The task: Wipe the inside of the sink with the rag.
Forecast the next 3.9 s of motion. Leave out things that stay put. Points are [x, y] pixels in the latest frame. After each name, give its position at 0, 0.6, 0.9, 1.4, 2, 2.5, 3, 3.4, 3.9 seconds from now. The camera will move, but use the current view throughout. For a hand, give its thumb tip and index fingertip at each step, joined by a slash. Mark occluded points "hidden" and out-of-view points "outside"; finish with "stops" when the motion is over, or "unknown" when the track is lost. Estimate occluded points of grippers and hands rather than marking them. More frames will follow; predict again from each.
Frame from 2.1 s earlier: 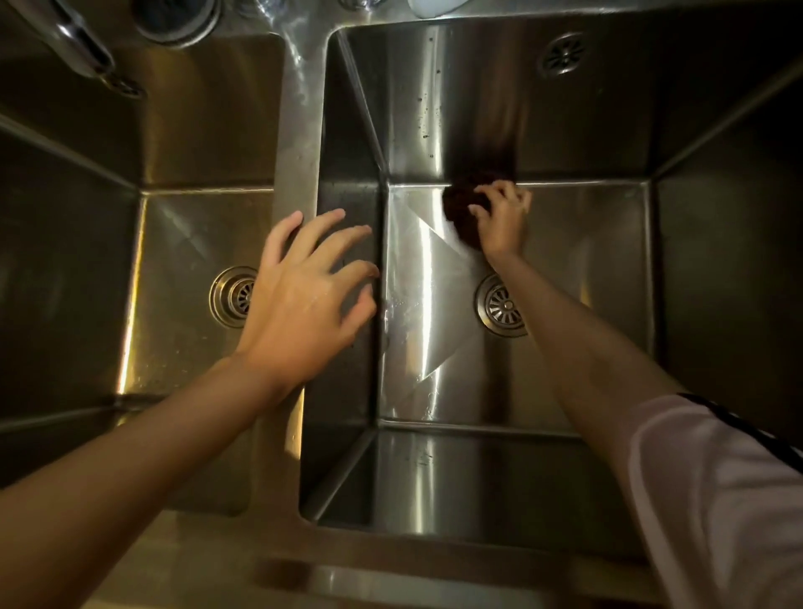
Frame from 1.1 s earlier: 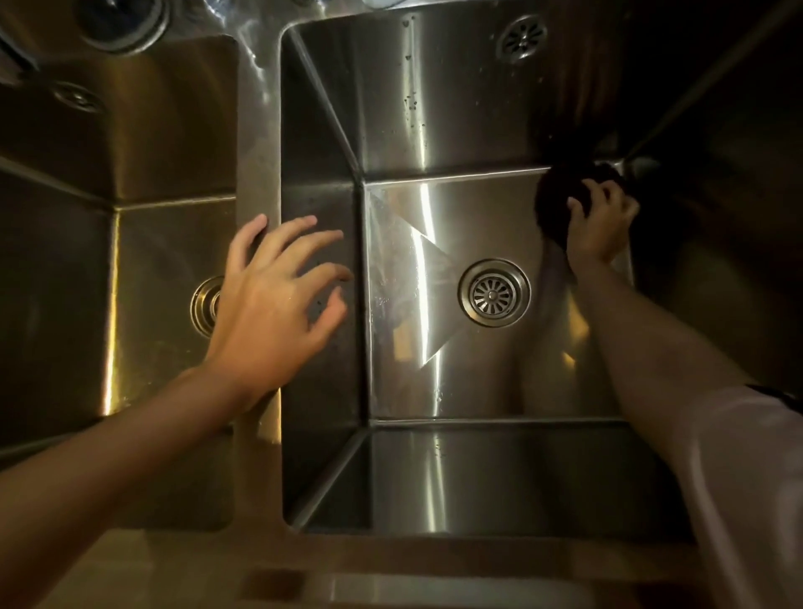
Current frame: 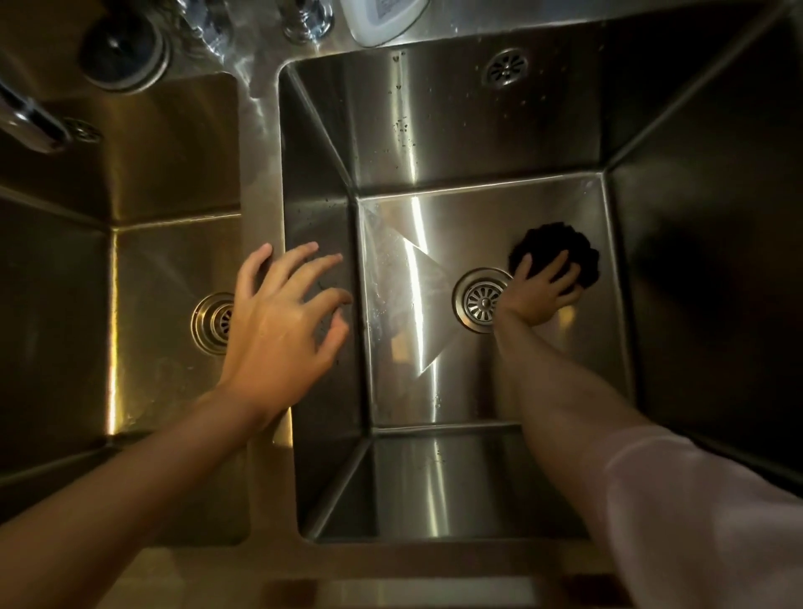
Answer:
dark brown rag: [555, 256] [570, 274] [544, 262] [540, 270] [579, 308] [585, 286] [560, 300] [572, 336] [573, 319]
left hand: [341, 310]/[345, 307] [341, 308]/[346, 297] [343, 312]/[347, 293] [361, 283]/[370, 264] [363, 289]/[376, 272] [365, 287]/[374, 269] [362, 292]/[372, 273] stops
right hand: [535, 259]/[564, 259] [550, 277]/[581, 277] [527, 269]/[557, 259] [511, 273]/[557, 277] [553, 309]/[587, 320] [574, 302]/[606, 298] [537, 304]/[573, 315] [551, 342]/[580, 357] [564, 335]/[595, 336]

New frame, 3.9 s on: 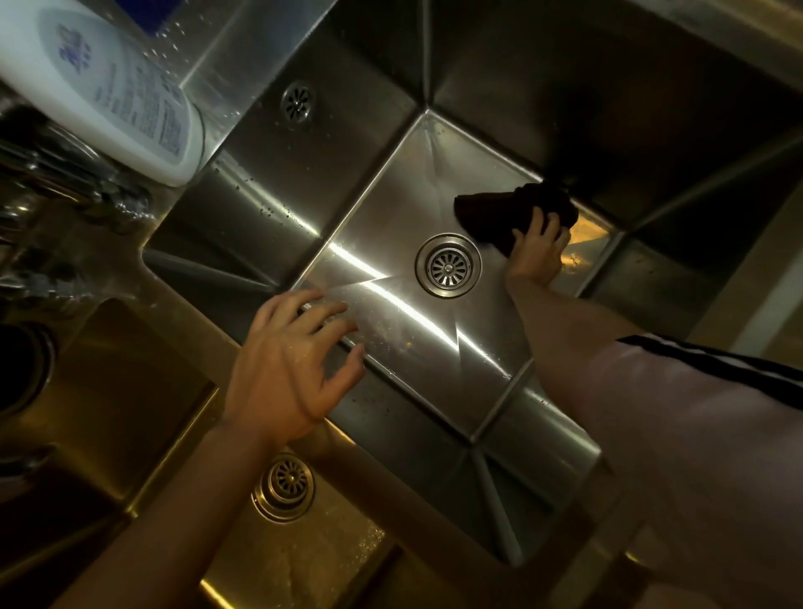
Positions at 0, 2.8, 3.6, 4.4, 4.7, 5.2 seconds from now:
dark brown rag: [514, 216] [488, 319] [513, 329] [486, 325] [484, 336] [480, 412]
left hand: [361, 347]/[351, 331] [352, 344]/[343, 326] [438, 441]/[387, 424] [510, 526]/[456, 507] [505, 526]/[451, 512] [501, 529]/[452, 508]
right hand: [521, 233]/[540, 211] [426, 332]/[471, 310] [486, 302]/[427, 254] [499, 358]/[449, 336] [496, 360]/[457, 352] [484, 416]/[456, 434]

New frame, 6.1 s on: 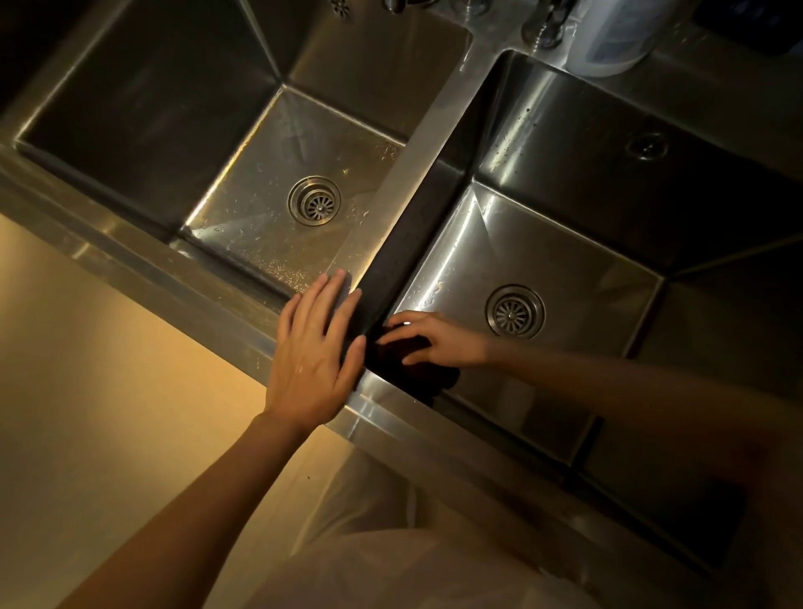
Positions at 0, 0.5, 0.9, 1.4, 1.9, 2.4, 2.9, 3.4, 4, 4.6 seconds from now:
dark brown rag: [414, 359] [402, 353] [430, 378] [441, 383] [460, 394] [477, 404] [479, 403] [514, 420] [508, 424] [543, 442]
left hand: [365, 327]/[355, 286] [363, 330]/[358, 293] [362, 330]/[358, 295] [359, 327]/[358, 294] [357, 326]/[354, 295] [362, 331]/[360, 302] [361, 331]/[361, 306] [382, 347]/[368, 309] [448, 388]/[444, 359] [445, 384]/[441, 355]
right hand: [406, 361]/[381, 338] [398, 353]/[377, 335] [423, 381]/[389, 355] [437, 378]/[418, 360] [452, 396]/[424, 374] [477, 405]/[449, 383] [478, 404]/[451, 381] [518, 423]/[482, 395] [507, 416]/[481, 400] [547, 441]/[513, 418]

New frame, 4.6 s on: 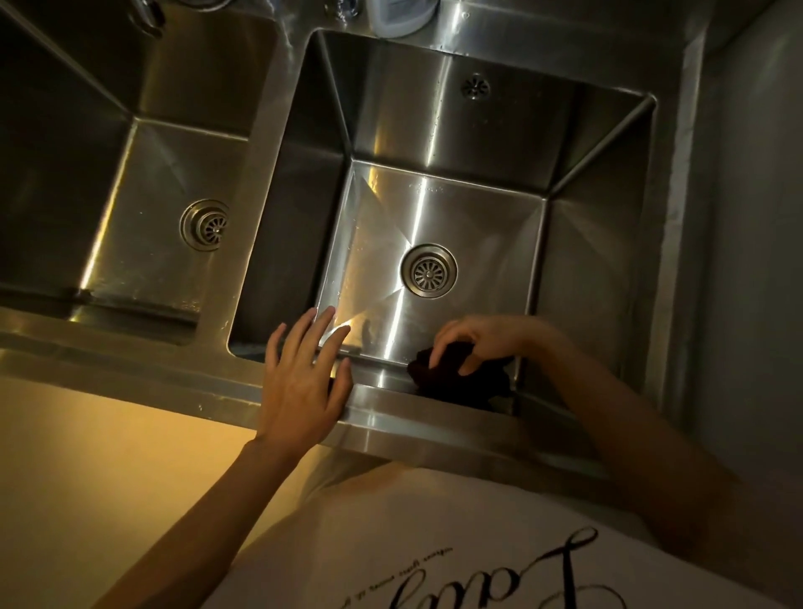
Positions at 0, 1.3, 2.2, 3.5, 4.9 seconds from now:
dark brown rag: [460, 375] [484, 375] [526, 388] [555, 400] [296, 330]
left hand: [346, 354]/[343, 330] [348, 356]/[341, 334] [352, 360]/[346, 338] [346, 357]/[341, 335] [225, 333]/[222, 303]
right hand: [463, 373]/[430, 364] [491, 372]/[460, 367] [530, 389]/[499, 385] [558, 400]/[525, 402] [311, 337]/[302, 318]

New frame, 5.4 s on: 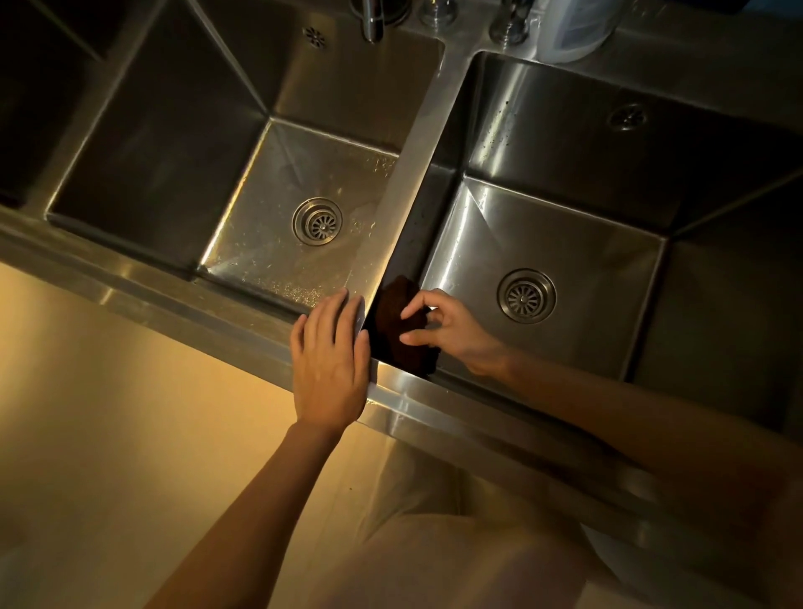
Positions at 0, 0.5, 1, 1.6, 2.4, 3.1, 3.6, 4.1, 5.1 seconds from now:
dark brown rag: [404, 326] [409, 322] [414, 278] [415, 280] [425, 258] [437, 213] [433, 236] [455, 163] [467, 138]
right hand: [401, 342]/[402, 320] [413, 322]/[408, 308] [413, 287]/[413, 267] [424, 278]/[421, 262] [433, 259]/[432, 245] [437, 218]/[436, 194] [444, 237]/[439, 222] [458, 168]/[463, 137] [469, 153]/[474, 124]

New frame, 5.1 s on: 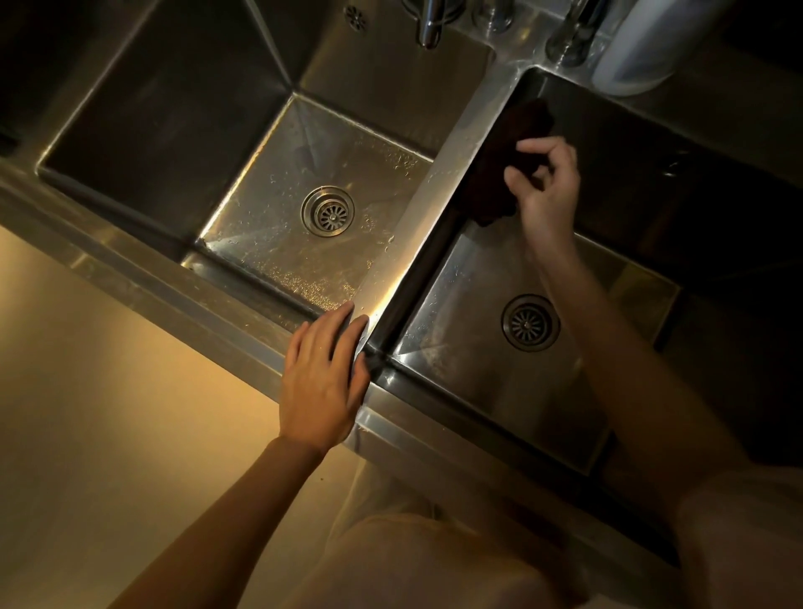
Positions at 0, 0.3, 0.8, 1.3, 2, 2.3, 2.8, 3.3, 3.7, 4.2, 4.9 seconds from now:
dark brown rag: [506, 162] [476, 208] [497, 173] [497, 171] [518, 154] [532, 161] [540, 147] [528, 166] [514, 194] [553, 95] [514, 195]
left hand: [368, 343]/[359, 319] [366, 346]/[359, 318] [367, 346]/[359, 314] [367, 346]/[357, 318] [372, 350]/[361, 319] [400, 278]/[400, 250] [488, 185]/[500, 165] [484, 187]/[493, 172] [480, 190]/[492, 179] [478, 193]/[490, 173] [477, 192]/[492, 172]
right hand: [505, 177]/[517, 149] [486, 209]/[485, 187] [505, 176]/[506, 149] [501, 181]/[502, 154] [520, 171]/[532, 133] [532, 172]/[554, 144] [543, 155]/[564, 140] [522, 159]/[542, 150] [514, 189]/[531, 180] [553, 82]/[584, 60] [514, 191]/[528, 187]

